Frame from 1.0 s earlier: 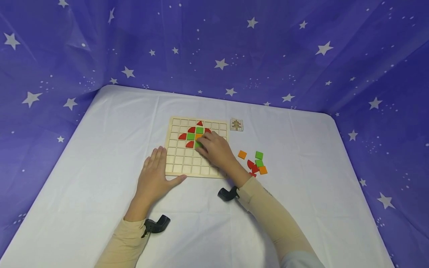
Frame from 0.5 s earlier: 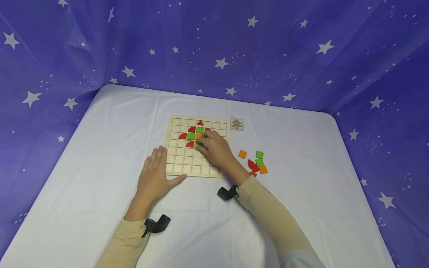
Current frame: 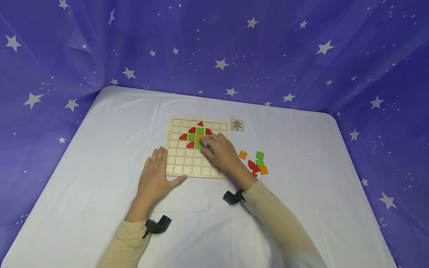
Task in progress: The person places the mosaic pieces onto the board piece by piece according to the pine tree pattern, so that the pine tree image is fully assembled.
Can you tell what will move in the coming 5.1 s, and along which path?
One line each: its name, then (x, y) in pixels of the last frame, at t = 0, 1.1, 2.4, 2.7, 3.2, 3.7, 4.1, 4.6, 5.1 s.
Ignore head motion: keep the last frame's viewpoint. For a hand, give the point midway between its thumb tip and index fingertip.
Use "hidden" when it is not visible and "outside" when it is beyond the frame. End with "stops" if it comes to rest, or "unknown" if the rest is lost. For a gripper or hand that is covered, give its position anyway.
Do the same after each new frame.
right hand: (199, 145) (255, 160) (253, 166) (252, 165) (254, 165) (250, 164) stops

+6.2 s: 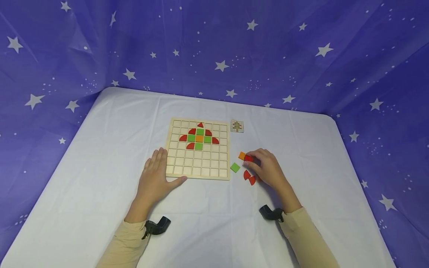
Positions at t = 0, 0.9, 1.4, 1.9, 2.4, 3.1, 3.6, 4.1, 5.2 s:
red quarter-circle tile: (249, 159) (210, 148) (207, 146) stops
right hand: (244, 161) (206, 150) (203, 147) (203, 147) (205, 147) (242, 155) (251, 176) stops

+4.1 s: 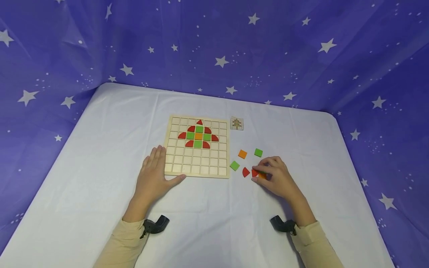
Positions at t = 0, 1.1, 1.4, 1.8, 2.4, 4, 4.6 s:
red quarter-circle tile: (255, 173) (254, 172) (254, 171) (242, 167) (219, 156) (183, 155) (184, 153)
right hand: (253, 176) (251, 175) (250, 175) (238, 170) (214, 158) (178, 154) (178, 158)

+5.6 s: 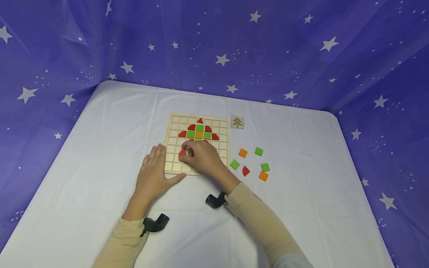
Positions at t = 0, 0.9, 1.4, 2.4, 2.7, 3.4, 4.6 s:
green square tile: (259, 151) (259, 151) (259, 151) (259, 151) (259, 151) (258, 152) (190, 152)
right hand: (179, 155) (177, 150) (183, 148) (252, 156) (256, 152) (255, 154) (187, 154)

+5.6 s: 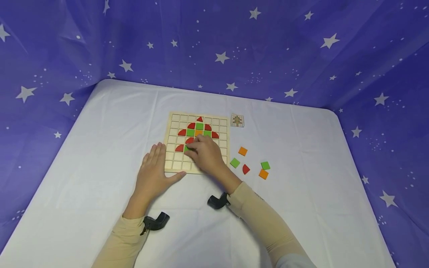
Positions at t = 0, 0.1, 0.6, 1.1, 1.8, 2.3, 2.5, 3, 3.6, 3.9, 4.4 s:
orange square tile: (243, 151) (243, 151) (243, 151) (243, 151) (243, 151) (243, 152) (243, 153) (238, 148) (206, 148) (196, 151) (195, 151)
right hand: (184, 150) (184, 150) (184, 150) (188, 150) (243, 148) (241, 153) (242, 154) (236, 150) (203, 149) (194, 153) (192, 153)

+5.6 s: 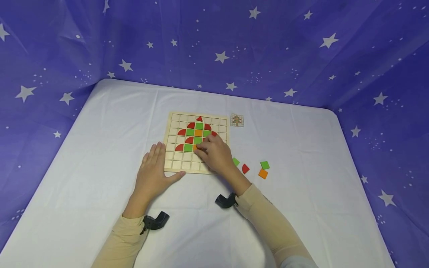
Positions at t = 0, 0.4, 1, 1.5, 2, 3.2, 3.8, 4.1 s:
green square tile: (265, 165) (265, 165) (265, 165) (264, 164) (263, 161) (205, 152) stops
right hand: (194, 151) (215, 150) (266, 164) (263, 166) (262, 164) (202, 154) stops

